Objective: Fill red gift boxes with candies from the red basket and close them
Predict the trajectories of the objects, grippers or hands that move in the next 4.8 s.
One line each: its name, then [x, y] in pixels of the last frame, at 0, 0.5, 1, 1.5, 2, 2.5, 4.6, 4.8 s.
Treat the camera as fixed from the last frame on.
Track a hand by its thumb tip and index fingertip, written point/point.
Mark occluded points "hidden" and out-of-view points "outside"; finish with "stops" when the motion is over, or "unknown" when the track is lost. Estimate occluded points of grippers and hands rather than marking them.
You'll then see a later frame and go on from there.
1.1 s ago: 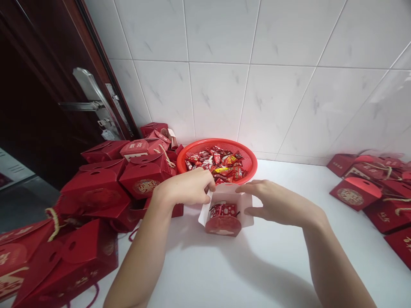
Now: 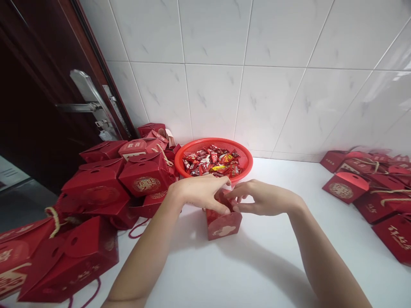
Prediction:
red gift box with cream emblem and gold cord: [223, 217] [222, 217] [221, 218] [224, 217] [231, 217] [238, 217] hidden [258, 186]
left hand: [229, 214]/[228, 196] [218, 209]/[215, 195] [218, 212]/[212, 200] [220, 213]/[219, 212] [227, 208]/[227, 208] [233, 207]/[247, 202] [206, 176]/[231, 171] [205, 175]/[231, 172]
right hand: [235, 209]/[232, 215] [228, 204]/[234, 201] [233, 209]/[228, 190] [234, 204]/[231, 200] [240, 197]/[242, 205] [251, 196]/[253, 195] unknown

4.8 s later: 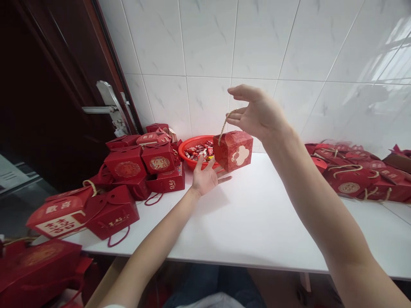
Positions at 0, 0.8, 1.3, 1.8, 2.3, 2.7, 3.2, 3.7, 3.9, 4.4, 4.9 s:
red gift box with cream emblem and gold cord: [234, 151] [221, 168] [226, 185] [227, 191] [227, 191] [228, 191] [236, 181] [308, 171] [319, 185] [354, 202] [321, 199]
left hand: [202, 153]/[221, 154] [193, 151]/[212, 149] [223, 180]/[225, 174] [225, 184]/[230, 180] [218, 175]/[224, 170] [227, 187]/[228, 178] [219, 166]/[222, 163] [230, 182]/[227, 183] [230, 183]/[227, 185] [229, 182]/[227, 183] [225, 180]/[225, 179]
right hand: [227, 90]/[225, 93] [218, 139]/[212, 127] [222, 164]/[213, 160] [227, 174]/[222, 168] [229, 178]/[223, 176] [224, 172]/[221, 175] [248, 154]/[247, 154] [310, 142]/[304, 147] [332, 157]/[329, 160] [369, 178]/[363, 181] unknown

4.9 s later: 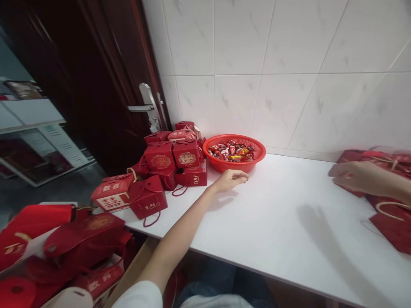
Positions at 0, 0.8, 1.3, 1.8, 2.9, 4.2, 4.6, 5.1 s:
red gift box with round gold seal and red cord: [187, 154] [187, 153] [191, 154] [239, 185] [252, 184] [250, 182] stops
left hand: [249, 181]/[249, 180] [188, 156]/[187, 144] [191, 156]/[189, 144] [234, 188]/[237, 172] [250, 191]/[248, 175] [243, 191]/[252, 191] [243, 188]/[249, 194] [250, 185]/[256, 174]

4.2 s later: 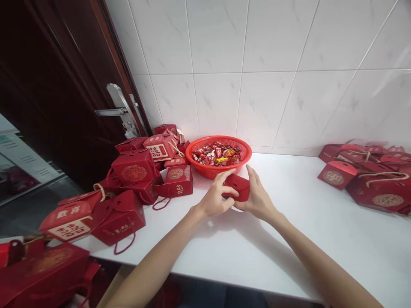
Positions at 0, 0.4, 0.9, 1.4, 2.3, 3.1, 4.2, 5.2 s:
red gift box with round gold seal and red cord: [236, 188] [236, 190] [235, 189] [236, 184] [231, 191] [228, 197] stops
left hand: [230, 199]/[239, 198] [229, 195]/[236, 201] [237, 192]/[242, 179] [233, 186]/[239, 173] [225, 183]/[231, 172] [205, 192]/[216, 187] [213, 182]/[220, 176] [222, 154]/[225, 149]
right hand: [233, 201]/[245, 165] [235, 201]/[236, 167] [234, 198]/[238, 164] [235, 194]/[239, 162] [247, 181]/[240, 168] [242, 186]/[237, 178] [254, 177]/[246, 176] [242, 184]/[240, 185]

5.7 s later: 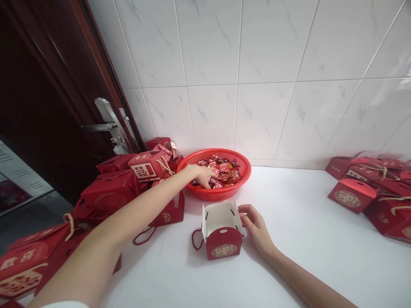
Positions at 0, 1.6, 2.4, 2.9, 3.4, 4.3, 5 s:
handful of red wrapped candies: hidden [224, 168] [225, 163] [232, 157] [234, 154] stops
left hand: [209, 189]/[217, 177] [218, 188]/[220, 187] [221, 163]/[224, 160] [219, 161]/[221, 156] [220, 163]/[223, 157] [225, 167]/[223, 171] [223, 189]/[221, 184]
right hand: [239, 213]/[238, 212] [224, 171]/[224, 171] [221, 167]/[224, 164] [228, 158]/[232, 156] [232, 155]/[237, 155] stops

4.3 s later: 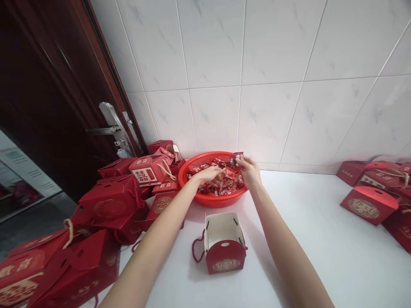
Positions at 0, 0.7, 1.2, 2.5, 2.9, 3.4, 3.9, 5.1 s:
yellow wrapped candy: [215, 175] [215, 175] [215, 175] [215, 175] [217, 159] [230, 152] [234, 159] [232, 161]
left hand: [228, 171]/[227, 176] [226, 195]/[224, 189] [226, 169]/[231, 167] [216, 175]/[214, 171] [217, 165]/[214, 163] [231, 159]/[230, 153] [223, 158]/[224, 158] [226, 160]/[227, 150]

